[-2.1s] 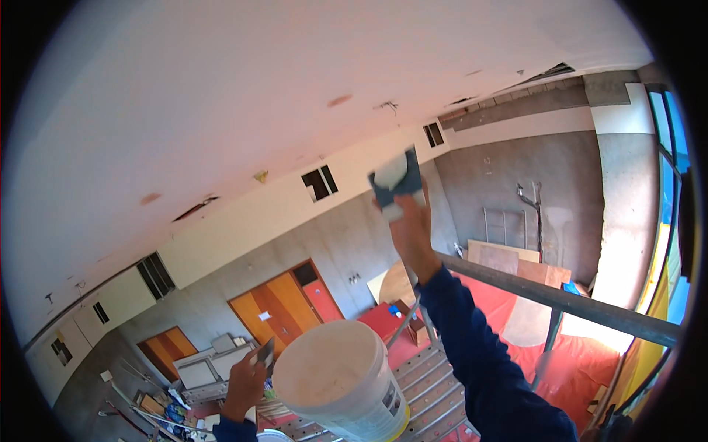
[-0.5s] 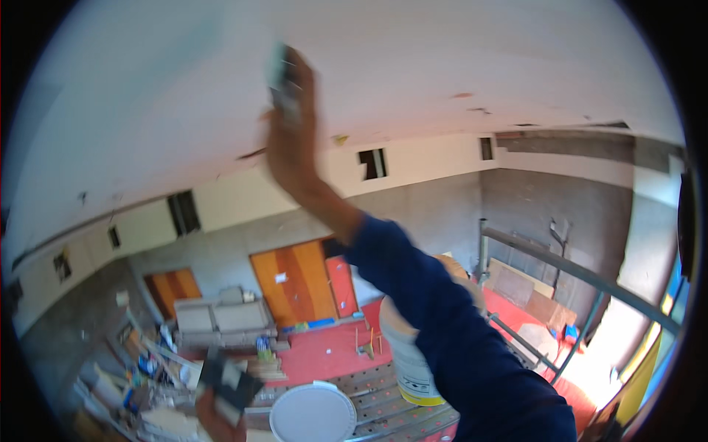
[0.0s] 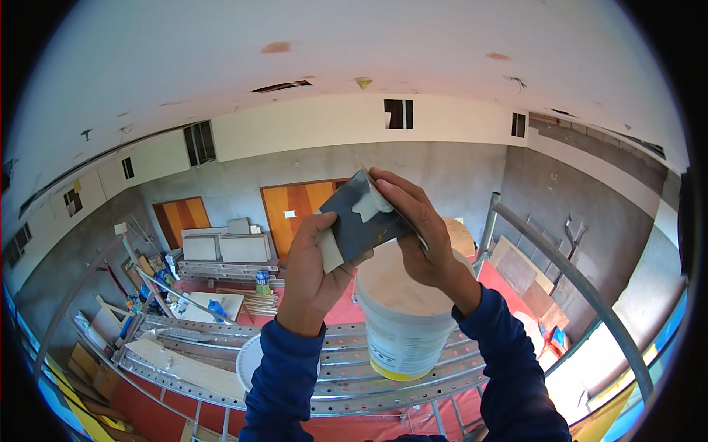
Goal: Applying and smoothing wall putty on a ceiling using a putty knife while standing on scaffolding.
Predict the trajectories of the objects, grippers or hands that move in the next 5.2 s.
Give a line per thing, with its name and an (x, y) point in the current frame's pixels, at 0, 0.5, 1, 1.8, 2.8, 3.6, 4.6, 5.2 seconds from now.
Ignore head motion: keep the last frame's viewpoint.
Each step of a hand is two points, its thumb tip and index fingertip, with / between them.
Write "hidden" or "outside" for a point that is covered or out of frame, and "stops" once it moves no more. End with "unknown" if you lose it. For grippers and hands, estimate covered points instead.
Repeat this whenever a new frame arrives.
dark steel putty knife with pale grip: (400, 215) (589, 98) (602, 36) outside (585, 80) outside (373, 262) (417, 242)
dark steel putty knife with pale grip: (358, 219) (325, 259) (269, 297) (202, 341) (266, 282) (206, 339) (290, 242) (373, 258)
left hand: (326, 207)/(348, 201) (304, 256)/(320, 244) (230, 346)/(215, 328) (194, 348)/(194, 325) (247, 288)/(259, 269) (190, 355)/(197, 340) (262, 239)/(272, 230) (366, 268)/(377, 246)
right hand: (401, 215)/(383, 180) (586, 105)/(596, 90) (593, 34)/(613, 31) outside (582, 79)/(596, 73) outside (380, 281)/(372, 243) (437, 236)/(423, 218)

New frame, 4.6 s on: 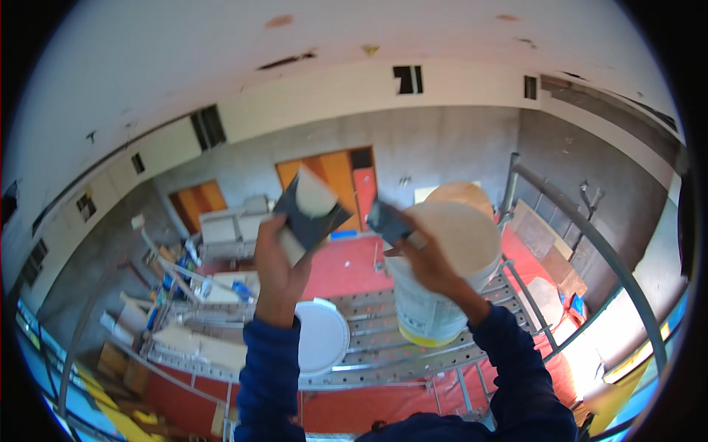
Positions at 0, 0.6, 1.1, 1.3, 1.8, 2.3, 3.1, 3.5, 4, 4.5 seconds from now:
dark steel putty knife with pale grip: (392, 224) (432, 202) outside outside outside outside outside outside outside (230, 61)
dark steel putty knife with pale grip: (309, 212) (392, 221) (264, 271) hidden hidden hidden hidden hidden hidden (214, 288)
left hand: (281, 213)/(289, 203) (386, 230)/(395, 209) (261, 288)/(258, 271) (207, 339)/(202, 327) (198, 369)/(194, 359) (214, 346)/(210, 335) (194, 374)/(196, 368) (211, 366)/(211, 359) (214, 372)/(215, 361) (190, 295)/(201, 279)
right hand: (401, 243)/(389, 206) (452, 194)/(436, 179) outside outside outside outside outside outside outside (230, 74)/(239, 30)

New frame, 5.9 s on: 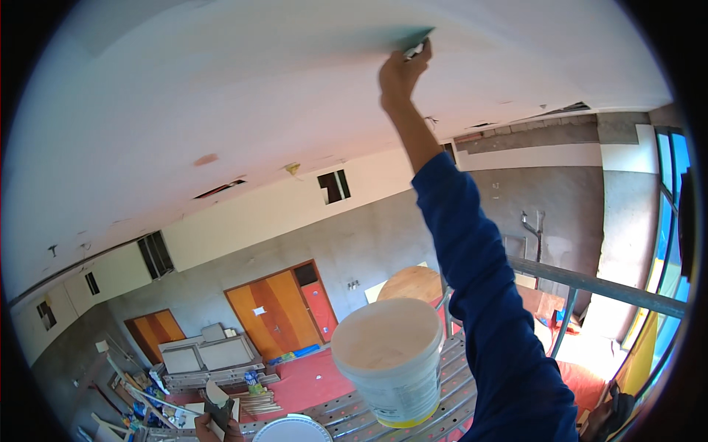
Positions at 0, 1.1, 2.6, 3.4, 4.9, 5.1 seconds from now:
dark steel putty knife with pale grip: (416, 46) (314, 59) hidden (309, 394) (299, 436) (312, 433)
dark steel putty knife with pale grip: (218, 408) (208, 433) (275, 409) (263, 430) (278, 437) (274, 440)
left hand: (208, 412)/(218, 398) (199, 438)/(202, 424) (248, 412)/(257, 401) (243, 432)/(252, 421) (258, 438)/(268, 429) (256, 440)/(267, 433)
right hand: (396, 51)/(427, 37) (287, 75)/(322, 48) (293, 386)/(278, 390) (313, 385)/(297, 388) (302, 435)/(280, 425) (318, 429)/(297, 423)

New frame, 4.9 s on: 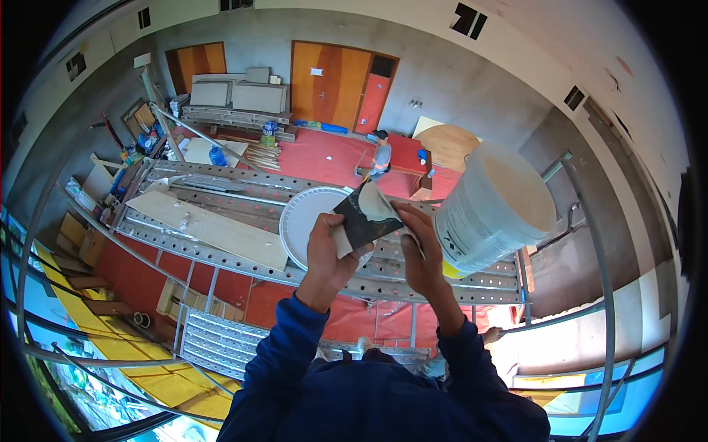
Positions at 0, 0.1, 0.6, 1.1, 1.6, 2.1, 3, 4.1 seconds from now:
dark steel putty knife with pale grip: (412, 234) (401, 232) (403, 251) (461, 186) hidden hidden hidden outside
dark steel putty knife with pale grip: (363, 219) (355, 221) (368, 202) (375, 219) (321, 175) hidden hidden (283, 61)
left hand: (337, 210)/(356, 202) (331, 213)/(351, 207) (358, 203)/(362, 181) (366, 221)/(373, 200) (306, 197)/(305, 173) (252, 230)/(244, 219) (260, 242)/(253, 225) (219, 66)/(256, 46)
right hand: (408, 232)/(403, 210) (407, 230)/(394, 212) (419, 244)/(411, 223) (476, 190)/(472, 168) unknown

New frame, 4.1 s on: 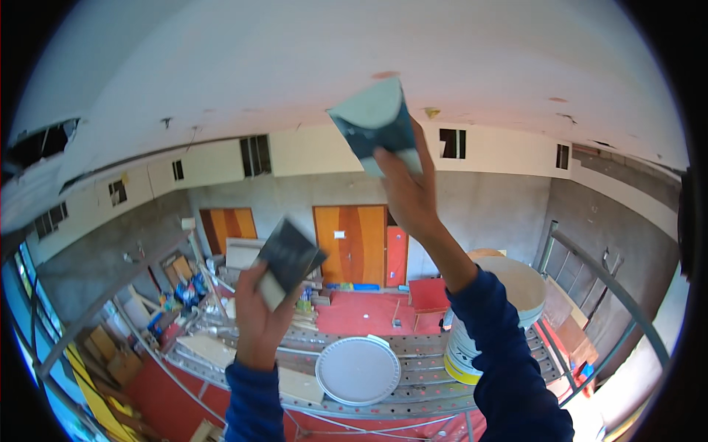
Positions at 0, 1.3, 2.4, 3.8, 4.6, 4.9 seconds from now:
dark steel putty knife with pale grip: (376, 126) (592, 59) (579, 71) (574, 71) (519, 60) (515, 42)
dark steel putty knife with pale grip: (288, 261) (291, 296) (245, 325) (252, 331) (260, 341) (239, 357)
left hand: (256, 264)/(273, 253) (278, 306)/(279, 298) (244, 352)/(230, 342) (255, 361)/(240, 350) (252, 361)/(249, 353) (228, 374)/(236, 361)
right hand: (381, 148)/(387, 109) (579, 60)/(597, 54) (567, 67)/(583, 66) (561, 72)/(580, 66) (505, 60)/(528, 47) (504, 38)/(526, 35)

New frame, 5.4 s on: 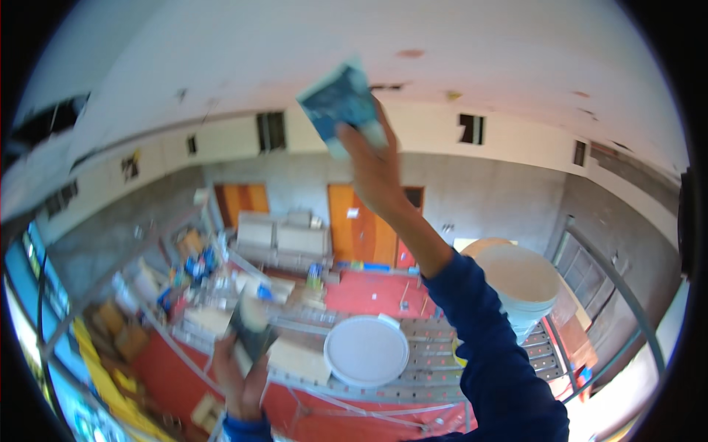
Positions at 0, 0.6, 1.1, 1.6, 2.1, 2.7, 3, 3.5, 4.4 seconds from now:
dark steel putty knife with pale grip: (342, 107) (361, 309) (355, 308) (330, 325) (300, 326) (333, 345) (339, 338) (422, 215) outside
dark steel putty knife with pale grip: (251, 330) (314, 305) (311, 322) (277, 338) (277, 332) (290, 305) (328, 312) (281, 317) hidden
left hand: (224, 337)/(237, 323) (286, 306)/(300, 296) (289, 320)/(301, 313) (259, 331)/(273, 326) (259, 329)/(273, 326) (280, 304)/(286, 291) (317, 317)/(325, 304) (274, 318)/(281, 306) (235, 329)/(238, 319)
right hand: (335, 124)/(342, 90) (363, 306)/(346, 290) (353, 309)/(341, 312) (336, 320)/(339, 317) (297, 336)/(308, 317) (334, 345)/(343, 332) (345, 336)/(350, 326) (421, 219)/(433, 202) outside

